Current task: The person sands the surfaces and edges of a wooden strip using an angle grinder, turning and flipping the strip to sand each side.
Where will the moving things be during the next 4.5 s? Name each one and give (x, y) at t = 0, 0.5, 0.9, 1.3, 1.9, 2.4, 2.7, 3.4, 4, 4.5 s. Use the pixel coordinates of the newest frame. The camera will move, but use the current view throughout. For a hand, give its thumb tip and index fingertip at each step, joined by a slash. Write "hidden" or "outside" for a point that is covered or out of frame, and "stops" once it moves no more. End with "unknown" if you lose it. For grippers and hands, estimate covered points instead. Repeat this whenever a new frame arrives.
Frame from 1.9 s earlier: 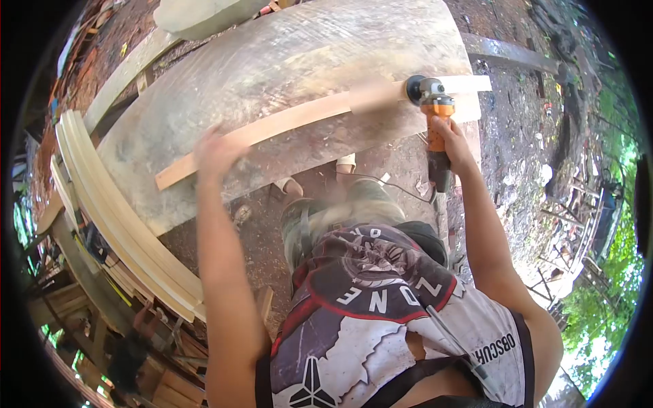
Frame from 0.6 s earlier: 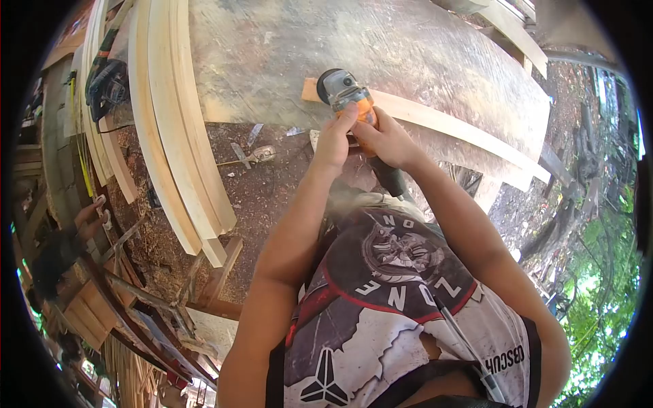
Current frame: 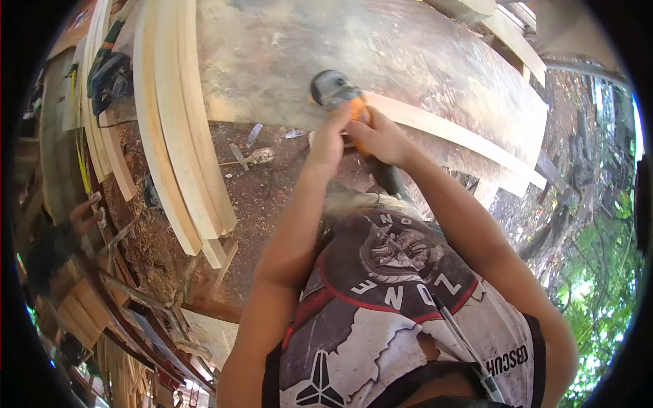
orange and black angle grinder: (358, 124) (393, 128) (471, 159) (488, 187) (381, 125) (365, 121) (341, 113) (421, 147) (410, 123) (497, 188)
left hand: (347, 104)/(362, 113) (382, 107)/(395, 120) (472, 145)/(472, 153) (502, 176)/(493, 182) (375, 110)/(386, 121) (354, 101)/(367, 113) (333, 99)/(348, 111) (430, 141)/(427, 149) (395, 108)/(389, 116) (390, 110)/(389, 90)
right hand: (349, 121)/(351, 119) (386, 128)/(384, 127) (466, 159)/(458, 154) (490, 183)/(483, 178) (374, 124)/(373, 121) (350, 120)/(351, 117) (329, 115)/(338, 113) (415, 143)/(418, 141) (399, 128)/(413, 124) (493, 180)/(493, 180)

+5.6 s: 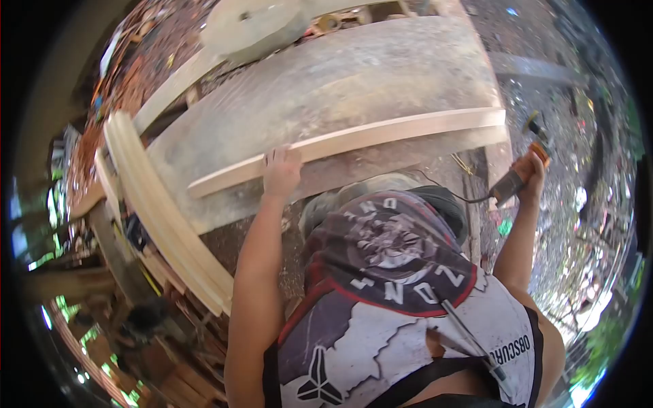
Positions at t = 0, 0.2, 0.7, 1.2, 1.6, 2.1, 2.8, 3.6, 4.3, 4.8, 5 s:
orange and black angle grinder: (527, 165) (515, 153) (377, 87) (213, 157) (183, 198) (179, 205) (291, 155) (477, 139) (396, 159) (375, 172) (369, 176)
long pale wooden strip: (342, 141) (323, 140) (303, 129) (280, 145) (278, 138) (283, 139) (296, 135) (343, 134) (340, 135) (337, 152) (332, 154)
left hand: (303, 166)/(294, 155) (284, 168)/(273, 162) (221, 169)/(221, 177) (187, 192)/(195, 192) (192, 205)/(196, 197) (184, 204)/(180, 190) (184, 201)/(185, 183) (196, 199)/(192, 200) (297, 169)/(298, 158) (298, 175)/(298, 166) (295, 181)/(295, 176)
right hand: (534, 154)/(526, 151) (522, 144)/(513, 140) (364, 89)/(362, 80) (204, 164)/(211, 152) (173, 208)/(181, 195) (166, 214)/(176, 202) (278, 169)/(290, 156) (465, 123)/(471, 127) (383, 170)/(400, 157) (367, 187)/(383, 172) (364, 188)/(380, 171)

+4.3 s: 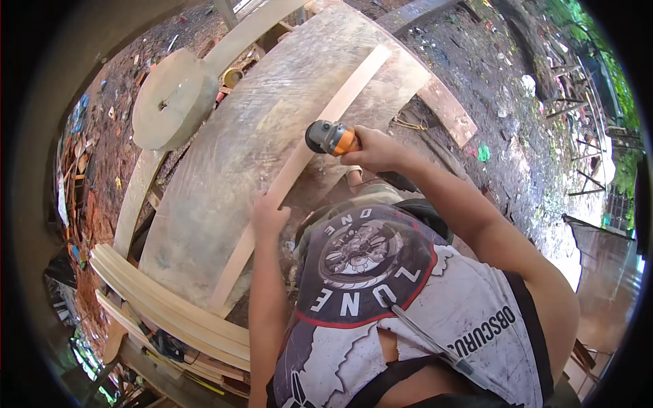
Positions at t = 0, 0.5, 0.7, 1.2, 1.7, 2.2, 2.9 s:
orange and black angle grinder: (352, 145) (342, 166) (339, 172) (417, 75) (442, 79) (424, 72) (342, 122)
long pale wooden strip: (298, 161) (304, 175) (301, 178) (310, 167) (289, 171) (277, 227) (189, 296)
left hand: (278, 207)/(274, 198) (282, 212)/(278, 206) (282, 220)/(280, 215) (273, 229)/(268, 226) (255, 231)/(250, 227) (297, 248)/(282, 257) (213, 298)/(211, 305)
right hand: (347, 159)/(355, 142) (343, 181)/(349, 163) (341, 183)/(346, 164) (406, 78)/(407, 73) (439, 65)/(435, 67) (427, 58)/(415, 60) (342, 101)/(333, 102)

